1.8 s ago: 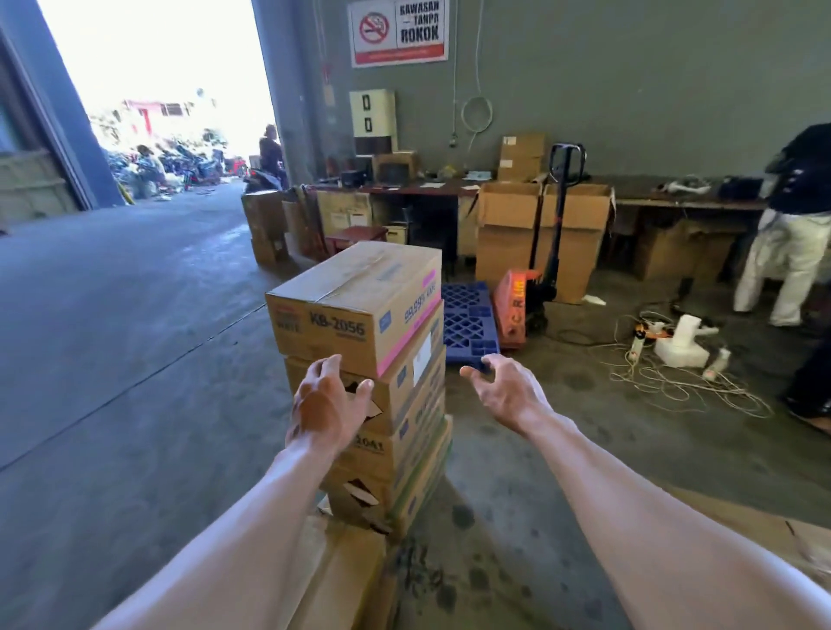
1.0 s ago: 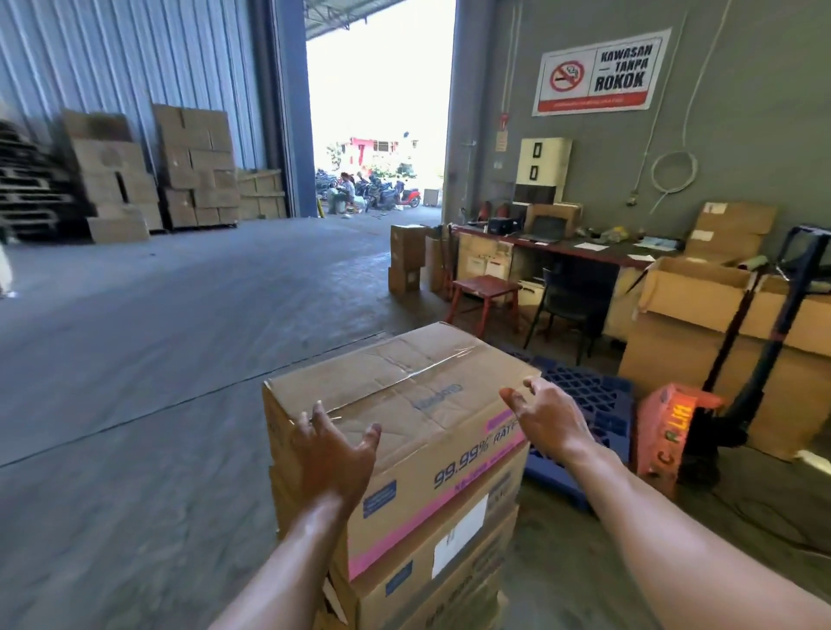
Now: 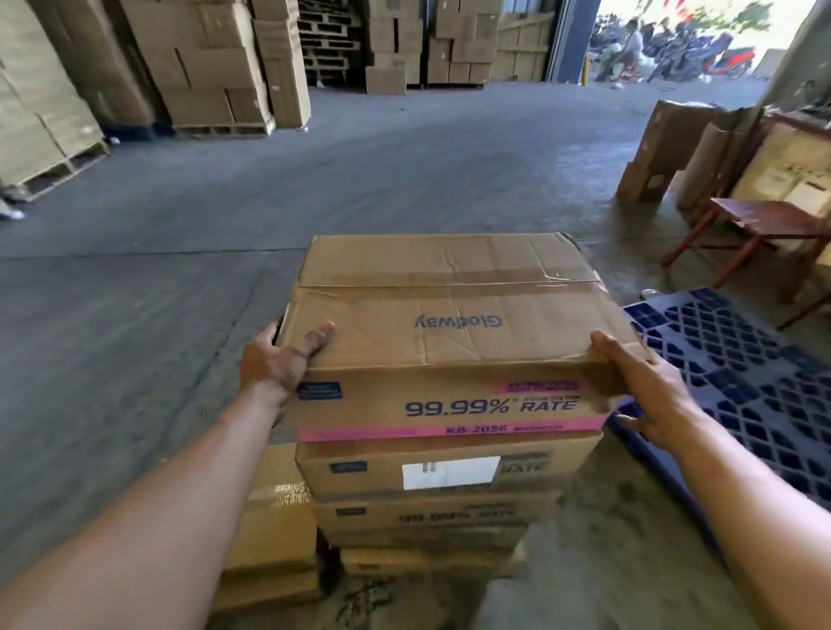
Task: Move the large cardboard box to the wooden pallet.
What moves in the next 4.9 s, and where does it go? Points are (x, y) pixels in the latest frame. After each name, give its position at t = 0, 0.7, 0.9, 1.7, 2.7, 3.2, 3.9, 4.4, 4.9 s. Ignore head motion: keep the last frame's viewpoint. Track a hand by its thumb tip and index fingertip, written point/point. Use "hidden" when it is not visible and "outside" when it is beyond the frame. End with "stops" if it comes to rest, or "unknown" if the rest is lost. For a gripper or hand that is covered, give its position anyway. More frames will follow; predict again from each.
Glodway cardboard box with pink stripe: (448, 331) (463, 323) (532, 282) hidden hidden hidden hidden hidden hidden
left hand: (337, 317)/(300, 319) (308, 326)/(310, 304) (359, 261)/(362, 224) unknown
right hand: (589, 335)/(602, 347) (636, 356)/(666, 362) (777, 382)/(823, 377) unknown

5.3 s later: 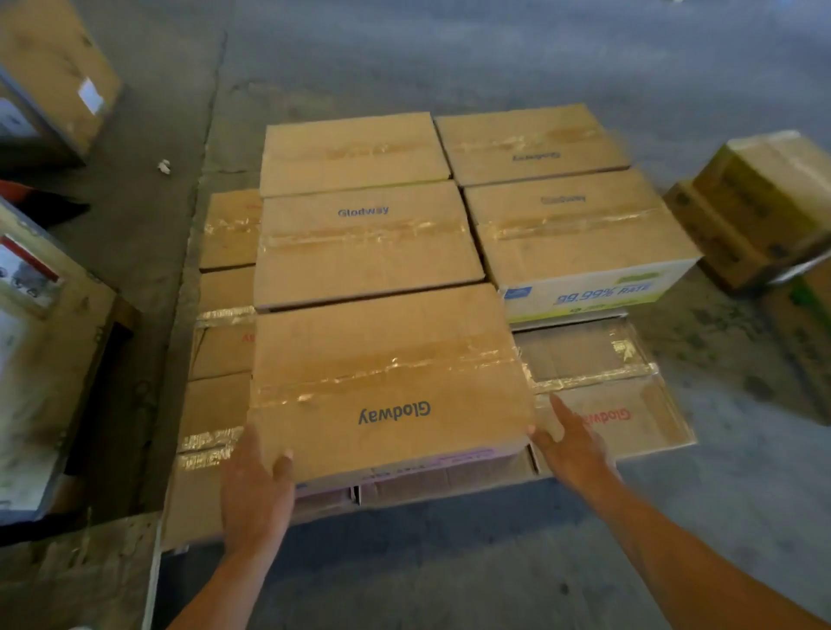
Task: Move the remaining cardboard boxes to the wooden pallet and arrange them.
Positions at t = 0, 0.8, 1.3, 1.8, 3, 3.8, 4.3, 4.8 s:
left hand: (290, 449)/(258, 427) outside outside outside outside outside outside outside/(702, 387)
right hand: (523, 419)/(550, 394) outside outside outside outside outside outside outside

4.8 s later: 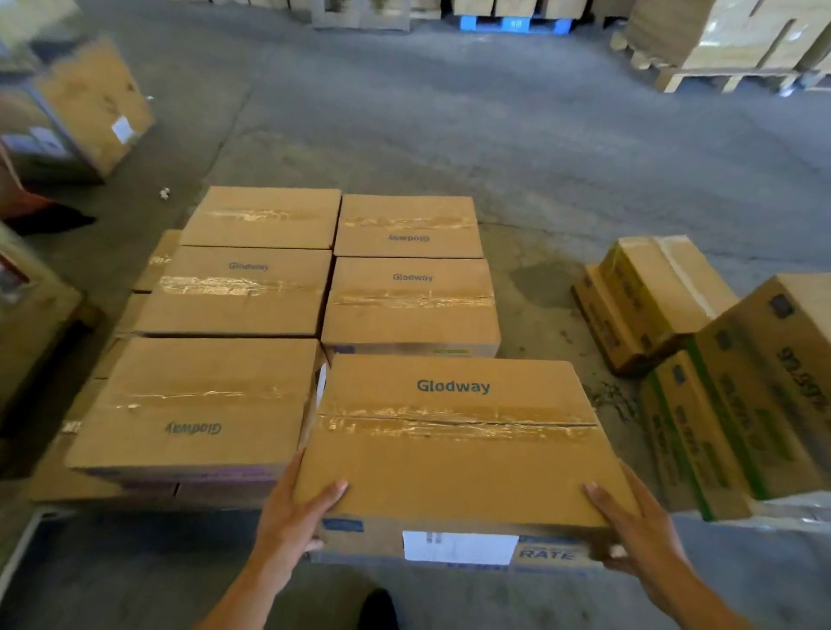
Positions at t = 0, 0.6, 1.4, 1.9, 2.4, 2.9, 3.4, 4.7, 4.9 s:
Glodway cardboard box with white label: (457, 452) (416, 406) (409, 408) (407, 406) (442, 404) stops
Glodway cardboard box with blue stripe: (779, 370) (779, 370) (779, 370) (779, 370) (779, 370) (779, 370) (779, 370) outside outside
left hand: (359, 474)/(311, 443) (328, 446)/(305, 421) (334, 454)/(302, 420) (338, 445)/(318, 414) (448, 311)/(424, 288) outside/(781, 236) outside outside/(812, 288) outside/(827, 277)
right hand: (580, 477)/(619, 461) (505, 432)/(530, 419) (488, 445)/(514, 433) (488, 446)/(517, 432) (619, 346)/(671, 338) outside outside outside outside

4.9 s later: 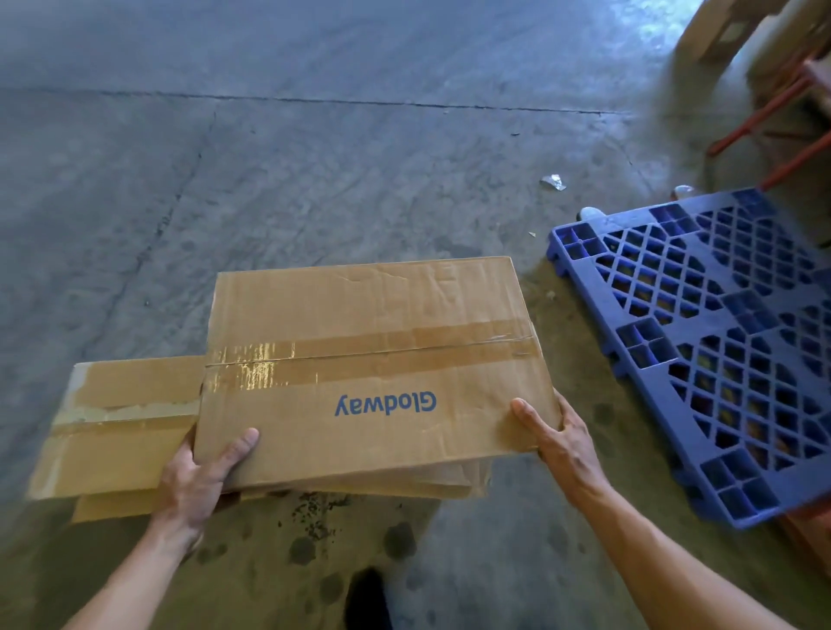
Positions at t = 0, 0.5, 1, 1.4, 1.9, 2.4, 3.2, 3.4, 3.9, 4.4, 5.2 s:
Glodway cardboard box with blue stripe: (374, 368) (362, 428) hidden hidden hidden hidden hidden hidden hidden hidden hidden
left hand: (254, 431)/(229, 418) outside unknown
right hand: (518, 402)/(543, 382) (609, 368)/(581, 304) outside unknown

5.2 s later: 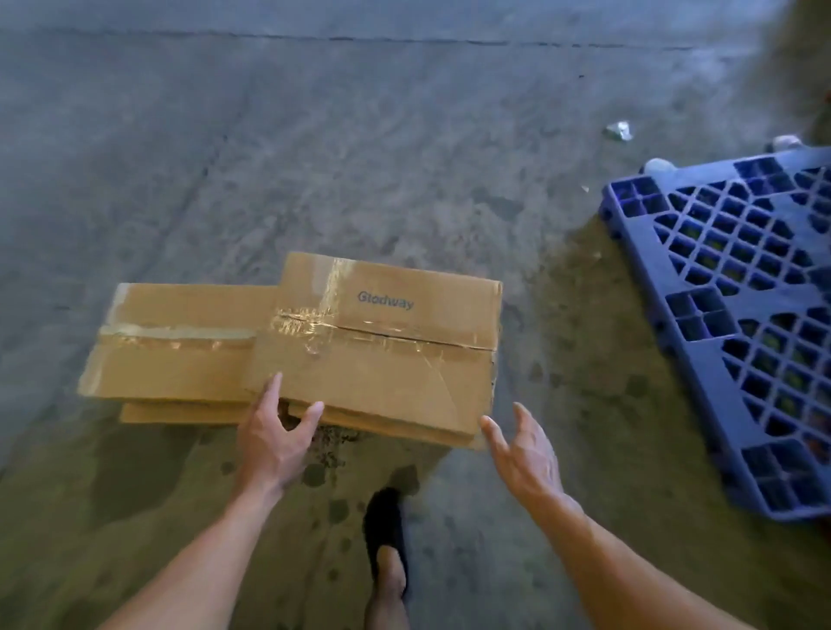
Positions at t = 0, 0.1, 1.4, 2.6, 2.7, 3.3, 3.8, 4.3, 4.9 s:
creased Glodway cardboard box with green stripe: (377, 340) (377, 340) (371, 298) outside outside outside outside outside outside
left hand: (321, 402)/(278, 372) (307, 375)/(266, 349) (269, 387)/(205, 366) unknown
right hand: (486, 415)/(520, 400) (464, 403)/(499, 391) (510, 319)/(543, 281) outside outside outside outside outside outside

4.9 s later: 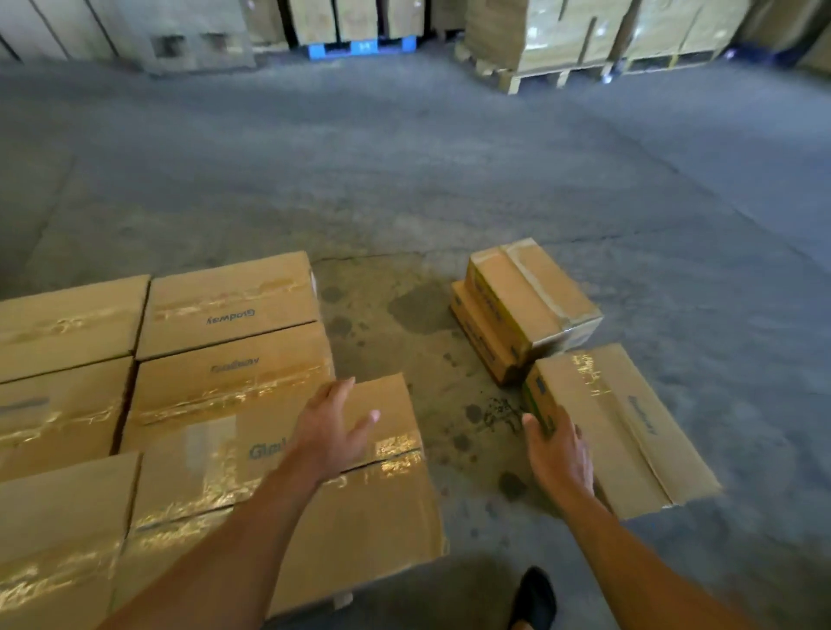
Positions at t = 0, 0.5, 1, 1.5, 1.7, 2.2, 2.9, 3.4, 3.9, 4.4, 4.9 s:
Glodway cardboard box with green stripe: (621, 426) (621, 426) (621, 426) (621, 426) (621, 426) (625, 399) (734, 277) (733, 179) (579, 161) (277, 209) outside
left hand: (377, 411)/(349, 383) (651, 345)/(614, 322) (662, 340)/(642, 321) (583, 365)/(574, 344) (566, 374)/(559, 350) (569, 377)/(563, 361) (646, 266)/(625, 252) (614, 204)/(560, 182) (453, 224)/(383, 203) (84, 316)/outside outside
right hand: (527, 412)/(558, 403) (729, 414)/(752, 422) (728, 422)/(753, 450) (635, 461)/(661, 493) (621, 476)/(650, 515) (624, 475)/(650, 513) (768, 368)/(819, 402) (798, 261)/outside (653, 219)/(676, 210) (457, 252)/(488, 226) (166, 272)/(234, 232)

